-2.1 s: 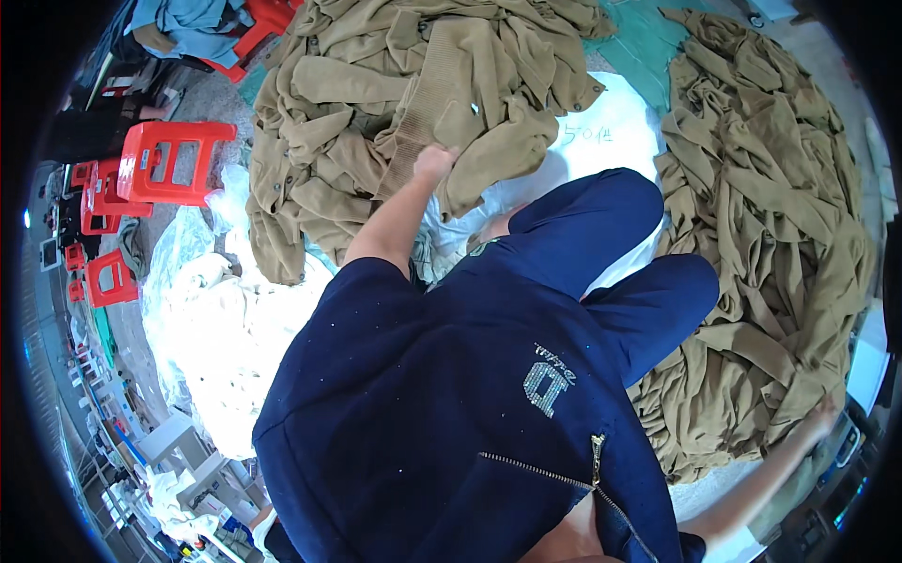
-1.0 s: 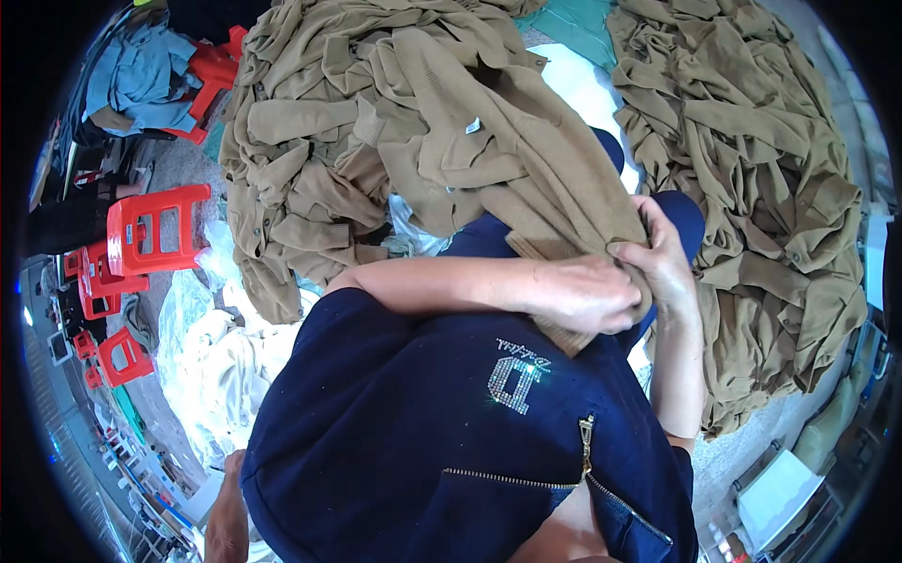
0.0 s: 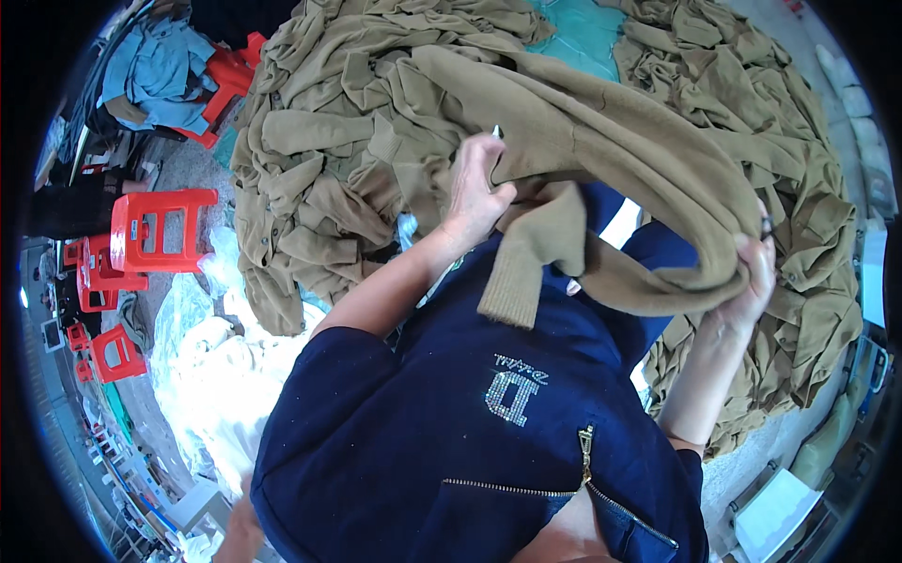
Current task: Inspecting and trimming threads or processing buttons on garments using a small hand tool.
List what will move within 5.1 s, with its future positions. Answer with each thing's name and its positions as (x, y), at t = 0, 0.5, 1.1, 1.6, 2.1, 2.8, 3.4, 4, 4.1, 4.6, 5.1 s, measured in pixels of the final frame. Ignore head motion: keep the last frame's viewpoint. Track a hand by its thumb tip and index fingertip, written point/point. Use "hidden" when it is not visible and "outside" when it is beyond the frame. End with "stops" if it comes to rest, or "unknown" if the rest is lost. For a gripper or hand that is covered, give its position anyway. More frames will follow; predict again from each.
brown buttoned cardigan: (620, 176) (795, 258) (804, 129) (762, 191) (563, 215) (634, 259) (629, 268) (632, 252) (645, 258) (651, 259) (620, 244)
small black thread snips: hidden hidden hidden hidden (559, 325) (640, 353) (644, 361) (648, 368) (651, 367) (668, 360) (637, 376)
left hand: (518, 190)/(507, 147) (764, 174)/(781, 171) (878, 299)/(877, 291) (611, 27)/(611, 10) (448, 71)/(450, 65) (605, 265)/(614, 270) (612, 275)/(595, 294) (596, 138)/(613, 150) (596, 143)/(615, 154) (590, 139)/(607, 145) (560, 125)/(584, 132)
right hand: (741, 238)/(741, 192) (867, 390)/(882, 312) (687, 230)/(715, 201) (842, 464)/(849, 456) (569, 325)/(566, 301) (637, 353)/(647, 340) (641, 364)/(644, 355) (646, 346)/(659, 342) (661, 347)/(691, 342) (662, 350)/(689, 325) (642, 361)/(654, 360)

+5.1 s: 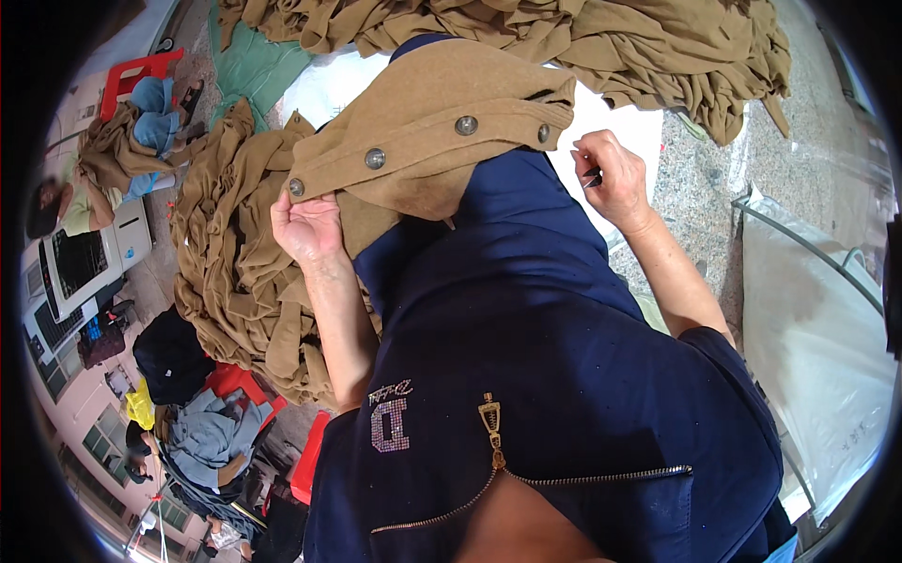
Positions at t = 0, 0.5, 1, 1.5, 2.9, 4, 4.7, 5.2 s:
brown buttoned cardigan: (430, 129) (440, 130) (450, 131) (384, 155) (415, 130) (372, 154) (253, 205) (311, 185)
small black thread snips: (592, 177) (587, 157) (668, 140) (475, 162) hidden (395, 44) (416, 146) (440, 248)
left hand: (279, 199)/(288, 170) (279, 199)/(287, 172) (318, 194)/(332, 178) (425, 175)/(457, 175) (336, 194)/(333, 184) (324, 191)/(325, 177) (134, 316)/(128, 298) (358, 216)/(374, 210)
right hand: (581, 157)/(579, 150) (564, 133)/(564, 142) (655, 113)/(660, 116) (486, 157)/(452, 142) (505, 79)/(493, 71) (382, 79)/(368, 75) outside (407, 226)/(372, 225)

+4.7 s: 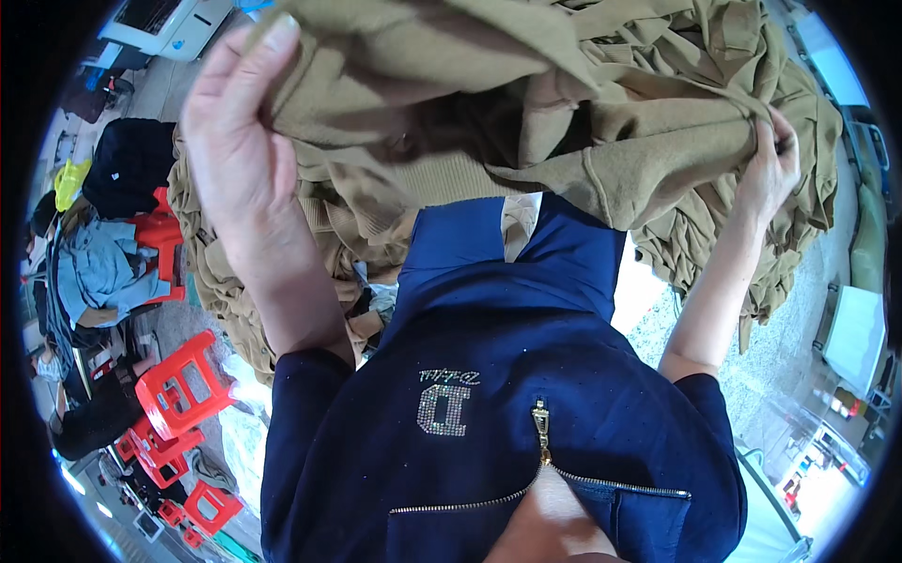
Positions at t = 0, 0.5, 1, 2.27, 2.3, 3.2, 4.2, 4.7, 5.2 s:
brown buttoned cardigan: (493, 113) (521, 147) (505, 155) (509, 168) (507, 166) (515, 154) (516, 157) (519, 156) (512, 172)
small black thread snips: (602, 199) (579, 270) (556, 269) (595, 231) (602, 226) (532, 282) (563, 238) (563, 231) (565, 244)
left hand: (295, 34)/(304, 16) (531, 200)/(534, 205) (524, 248)/(523, 224) (416, 243)/(412, 237) (419, 243)/(414, 236) (503, 250)/(511, 221) (514, 250)/(515, 218) (505, 224)/(510, 212) (421, 242)/(420, 236)
right hand: (763, 126)/(767, 116) (557, 238)/(553, 217) (536, 243)/(537, 227) (581, 233)/(574, 216) (588, 228)/(581, 211) (522, 247)/(523, 234) (545, 234)/(542, 220) (543, 232)/(544, 215) (565, 245)/(540, 209)

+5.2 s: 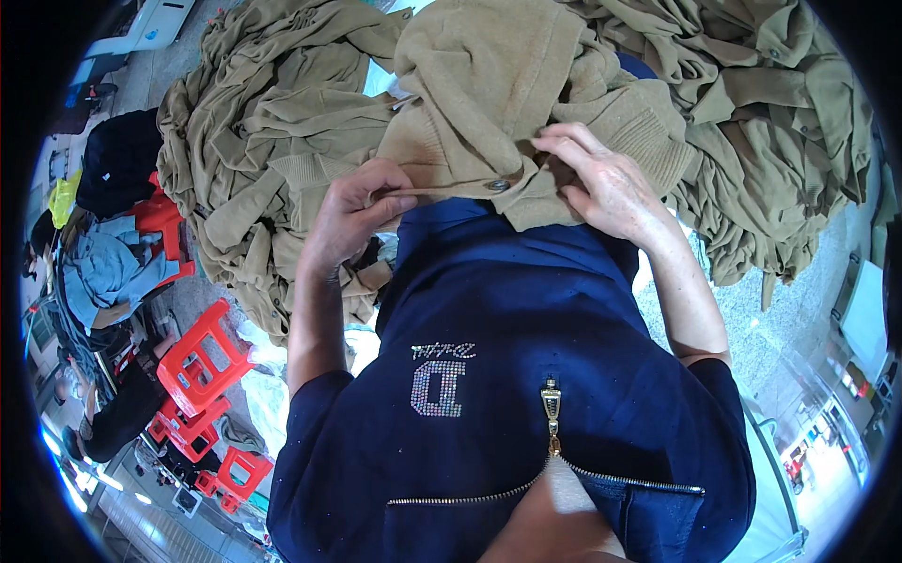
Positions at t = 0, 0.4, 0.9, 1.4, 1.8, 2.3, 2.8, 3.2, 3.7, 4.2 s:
brown buttoned cardigan: (507, 110) (502, 107) (510, 82) (507, 79) (513, 82) (514, 84) (511, 99) (511, 93) (510, 77) (528, 70)
small black thread snips: (575, 195) (577, 213) (578, 243) (567, 171) (556, 186) (573, 167) (579, 140) (624, 200) (569, 221) (543, 187)
left hand: (409, 201)/(407, 193) (378, 187)/(372, 183) (513, 129)/(523, 139) (520, 185)/(517, 157) (509, 175)/(505, 166) (514, 160)/(515, 135) (430, 147)/(434, 133) (440, 148)/(444, 156) (518, 152)/(505, 138) (501, 193)/(500, 177)
right hand: (577, 189)/(544, 150) (580, 167)/(574, 154) (560, 177)/(562, 166) (541, 176)/(535, 143) (532, 177)/(540, 163) (542, 160)/(558, 155) (590, 143)/(580, 122) (607, 158)/(597, 137) (559, 178)/(550, 163) (516, 183)/(521, 160)

